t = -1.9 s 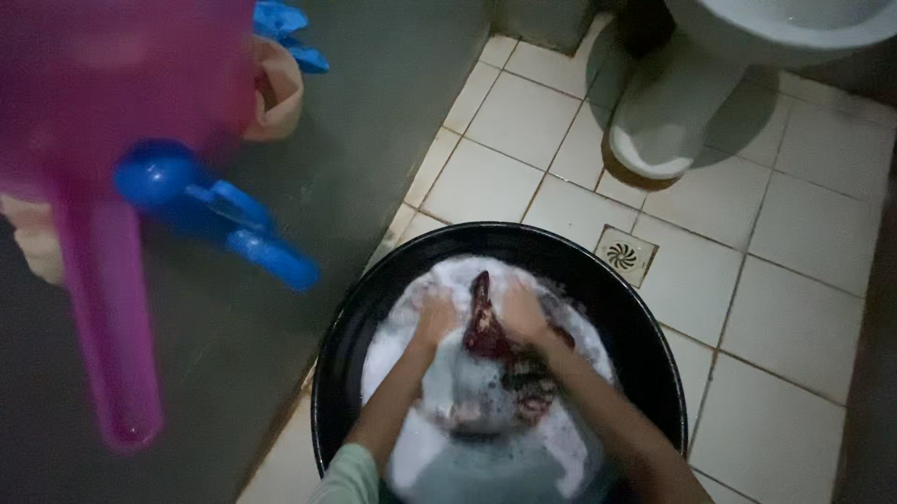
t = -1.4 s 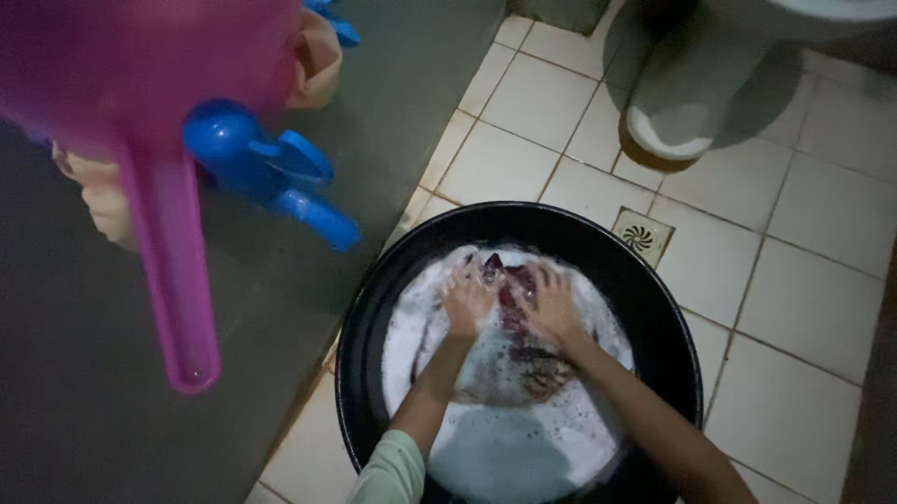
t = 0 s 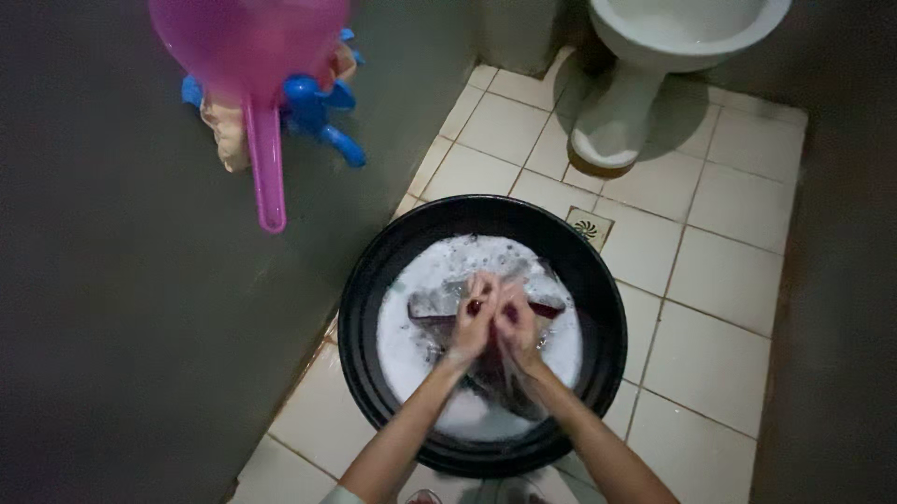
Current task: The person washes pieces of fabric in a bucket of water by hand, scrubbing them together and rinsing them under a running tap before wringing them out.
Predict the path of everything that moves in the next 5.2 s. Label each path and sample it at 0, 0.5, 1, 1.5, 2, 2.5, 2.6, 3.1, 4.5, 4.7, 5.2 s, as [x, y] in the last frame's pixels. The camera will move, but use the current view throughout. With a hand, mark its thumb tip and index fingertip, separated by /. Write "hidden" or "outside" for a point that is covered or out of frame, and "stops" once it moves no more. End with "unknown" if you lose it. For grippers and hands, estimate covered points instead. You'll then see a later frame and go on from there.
maroon patterned cloth: [491, 343] [496, 320] [519, 241] [482, 285] [479, 305] [479, 300] [494, 307] [473, 312] [490, 334] [529, 299] [534, 275]
left hand: [499, 297]/[502, 305] [477, 256]/[503, 233] [498, 186]/[491, 180] [477, 210]/[468, 192] [494, 224]/[497, 202] [465, 230]/[458, 211] [486, 260]/[474, 228] [408, 278]/[411, 258] [476, 317]/[487, 318] [455, 295]/[477, 301] [451, 249]/[493, 252]
right hand: [488, 322]/[491, 306] [541, 240]/[536, 257] [583, 47]/[572, 91] [514, 169]/[513, 189] [490, 159]/[472, 143] [541, 318]/[495, 360] [515, 317]/[458, 343] [566, 291]/[527, 276] [504, 298]/[475, 313] [541, 267]/[508, 276] [551, 225]/[515, 233]

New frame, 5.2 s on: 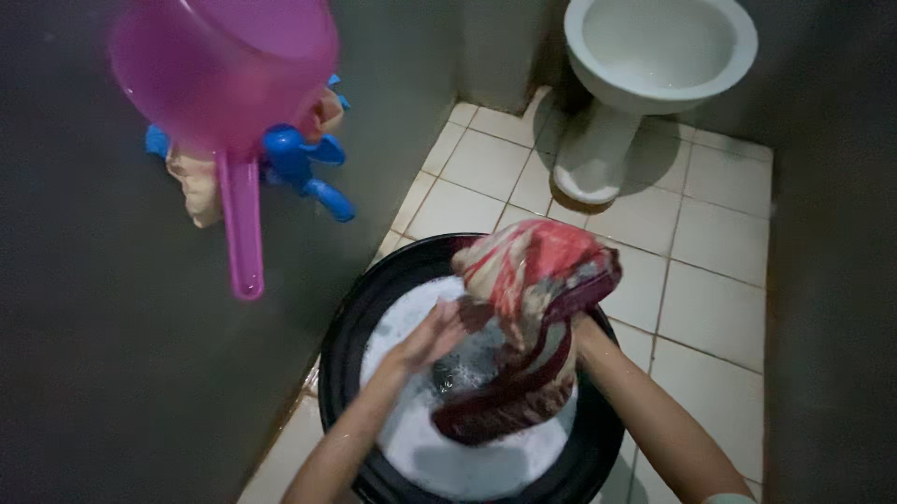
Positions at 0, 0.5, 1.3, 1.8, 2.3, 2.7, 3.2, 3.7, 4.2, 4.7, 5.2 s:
maroon patterned cloth: [530, 322] [510, 360] [507, 351] [538, 383] [551, 395] [514, 352] [516, 365] [514, 374] [471, 369] [477, 357] [531, 374]
left hand: [443, 298]/[486, 298] [454, 297]/[474, 280] [487, 262]/[481, 262] [528, 311]/[523, 298] [522, 379]/[520, 362] [411, 298]/[423, 300] [418, 280]/[432, 287] [434, 283]/[444, 288] [488, 290]/[492, 303] [511, 298]/[510, 298] [554, 295]/[553, 298]
right hand: [545, 270]/[508, 279] [493, 348]/[475, 381] [503, 362]/[475, 398] [521, 393]/[492, 417] [526, 393]/[497, 397] [615, 319]/[588, 306] [615, 326]/[586, 291] [605, 337]/[575, 299] [492, 452]/[458, 433] [464, 428]/[447, 411] [563, 418]/[549, 391]

